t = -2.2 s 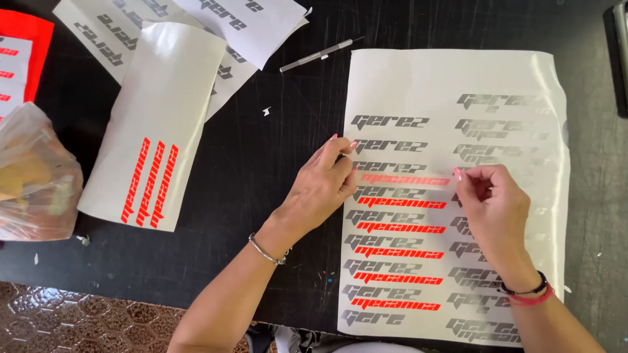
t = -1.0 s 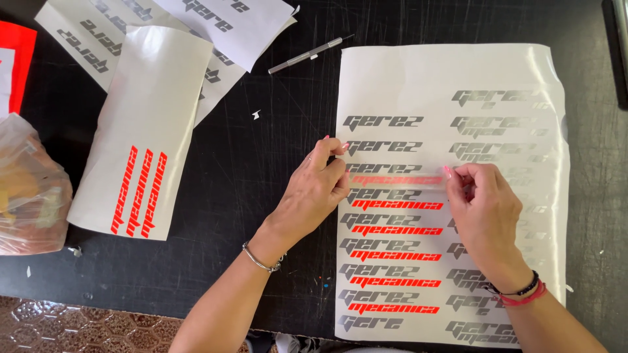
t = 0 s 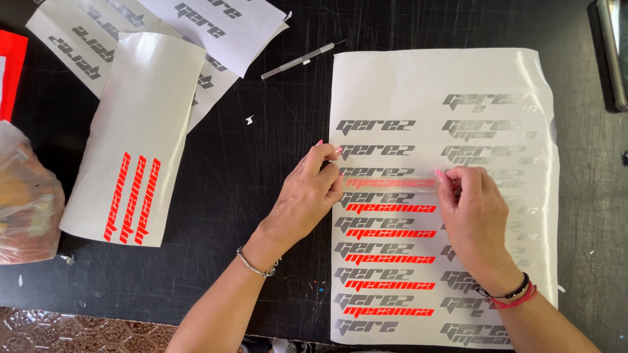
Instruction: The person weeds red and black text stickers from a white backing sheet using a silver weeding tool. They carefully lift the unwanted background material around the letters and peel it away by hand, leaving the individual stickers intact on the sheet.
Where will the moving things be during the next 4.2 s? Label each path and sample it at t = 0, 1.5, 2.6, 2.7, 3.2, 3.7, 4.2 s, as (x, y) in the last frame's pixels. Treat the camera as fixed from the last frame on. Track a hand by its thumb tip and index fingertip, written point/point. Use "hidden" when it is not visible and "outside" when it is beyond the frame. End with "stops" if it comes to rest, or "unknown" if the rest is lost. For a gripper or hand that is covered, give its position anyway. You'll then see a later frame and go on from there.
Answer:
translucent transfer tape strip: (391, 183) (392, 183) (403, 184) (404, 182) (393, 184) (401, 181) (406, 183)
left hand: (338, 177)/(330, 185) (339, 176)/(331, 184) (338, 175)/(328, 182) (340, 175)/(329, 182) (337, 176)/(329, 183) (343, 175)/(329, 181) (350, 182)/(343, 186)
right hand: (448, 175)/(453, 178) (449, 176)/(455, 180) (353, 211)/(366, 178) (341, 205)/(350, 174) (435, 207)/(443, 183) (347, 206)/(346, 177) (351, 188)/(352, 177)

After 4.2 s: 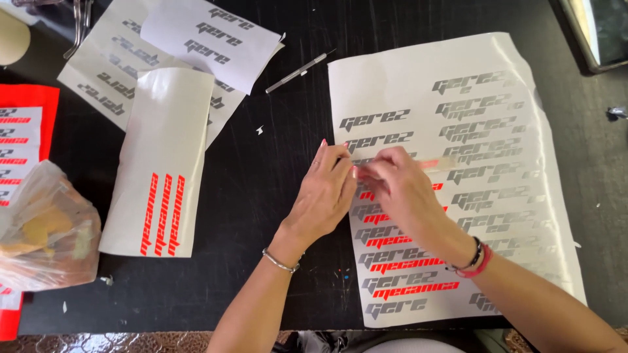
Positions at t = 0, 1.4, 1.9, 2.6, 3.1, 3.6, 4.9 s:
translucent transfer tape strip: (412, 166) (385, 171) (381, 174) (384, 177) (386, 177) (389, 176) (398, 176)
left hand: (361, 170)/(354, 176) (358, 199)/(355, 180) (364, 199)/(363, 173) (375, 207)/(369, 174) (379, 211)/(373, 175) (375, 203)/(372, 171) (377, 200)/(386, 160)
right hand: (362, 180)/(361, 170) (370, 178)/(378, 171) (383, 180)/(388, 174) (391, 183)/(404, 177) (394, 184)/(402, 180) (404, 188)/(409, 184) (415, 186)/(396, 181)

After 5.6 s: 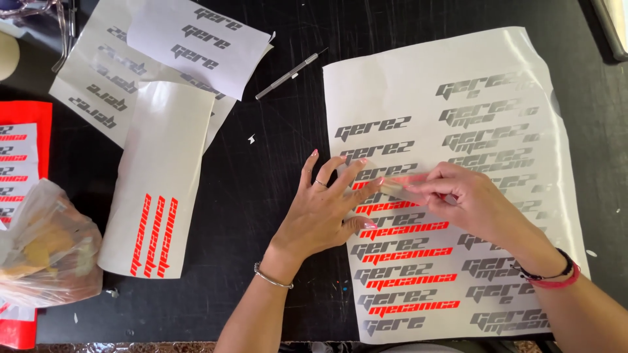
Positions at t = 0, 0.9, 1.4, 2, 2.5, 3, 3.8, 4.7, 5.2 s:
translucent transfer tape strip: (398, 188) (410, 185) (418, 186) (422, 187) stops
left hand: (373, 217)/(382, 179) (385, 227)/(387, 177) (389, 223)/(397, 181) (389, 224)/(395, 181) (390, 222)/(394, 183) (398, 227)/(396, 178) (398, 220)/(406, 178) (400, 219)/(407, 177) (405, 223)/(413, 172)
right hand: (427, 202)/(404, 189) (440, 200)/(422, 191) (443, 200)/(425, 194) (457, 199)/(435, 191) (467, 196)/(444, 189) (464, 193)/(440, 186) (472, 200)/(450, 193) (451, 208)/(427, 190) (461, 212)/(441, 190)

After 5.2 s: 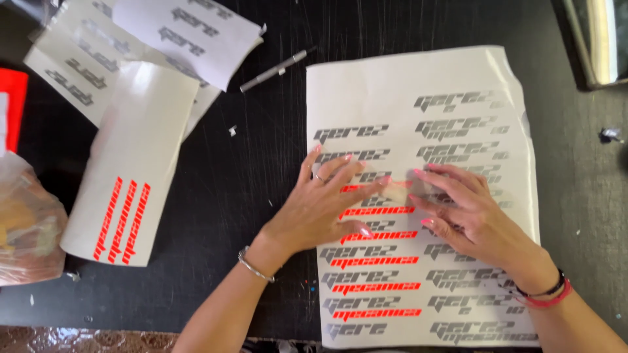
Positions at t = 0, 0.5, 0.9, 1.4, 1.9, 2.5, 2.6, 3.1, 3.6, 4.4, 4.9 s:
translucent transfer tape strip: (398, 192) (404, 191) (410, 192) (409, 192) (407, 193) (414, 193) (413, 191) (419, 194) (420, 192) (428, 193) (431, 193)
left hand: (374, 229)/(386, 179) (375, 227)/(385, 187) (380, 224)/(386, 188) (378, 219)/(389, 187) (380, 223)/(388, 186) (385, 226)/(400, 182) (384, 221)/(391, 185) (382, 218)/(392, 186) (388, 227)/(399, 183) (391, 228)/(403, 184) (401, 210)/(404, 179)
right hand: (428, 223)/(413, 200) (428, 217)/(413, 200) (443, 209)/(428, 197) (424, 217)/(419, 193) (436, 202)/(425, 190) (453, 199)/(430, 195) (452, 200)/(431, 196) (470, 200)/(443, 201) (462, 203)/(440, 199) (479, 200)/(453, 201) (488, 197)/(460, 202)

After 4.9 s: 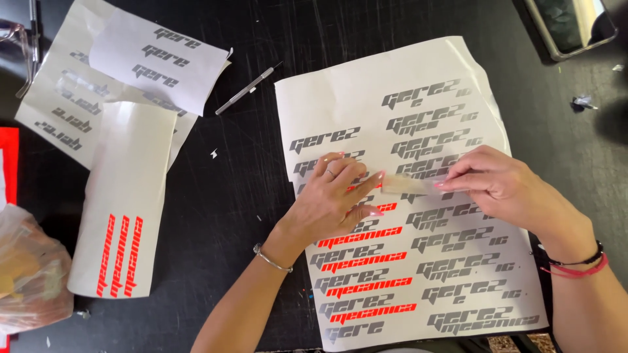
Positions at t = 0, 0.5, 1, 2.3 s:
translucent transfer tape strip: (413, 185) (418, 186) (422, 185) (426, 185)
right hand: (469, 182)/(441, 191) (472, 184)/(446, 190) (482, 184)/(449, 188) (475, 190)/(455, 188)

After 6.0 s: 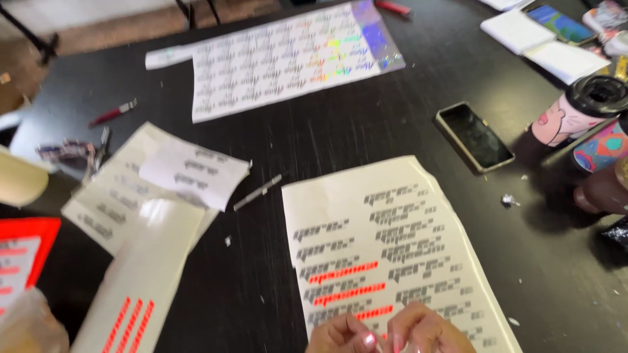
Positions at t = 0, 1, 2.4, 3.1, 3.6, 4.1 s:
translucent transfer tape strip: (386, 345) (374, 285) (368, 281) (349, 339) (453, 271) (525, 337)
white backing sheet with three red stickers: (142, 284) (142, 284) (142, 284) (142, 284) (138, 289) (79, 306)
left hand: (377, 334)/(371, 340) (366, 296)/(356, 264) (329, 283)/(339, 283) (349, 344)/outside outside (90, 350)/outside
right hand: outside (382, 284)/(384, 290) (381, 286)/(387, 287) (362, 335)/(371, 338) (456, 256)/(453, 265) (524, 324)/(505, 330)

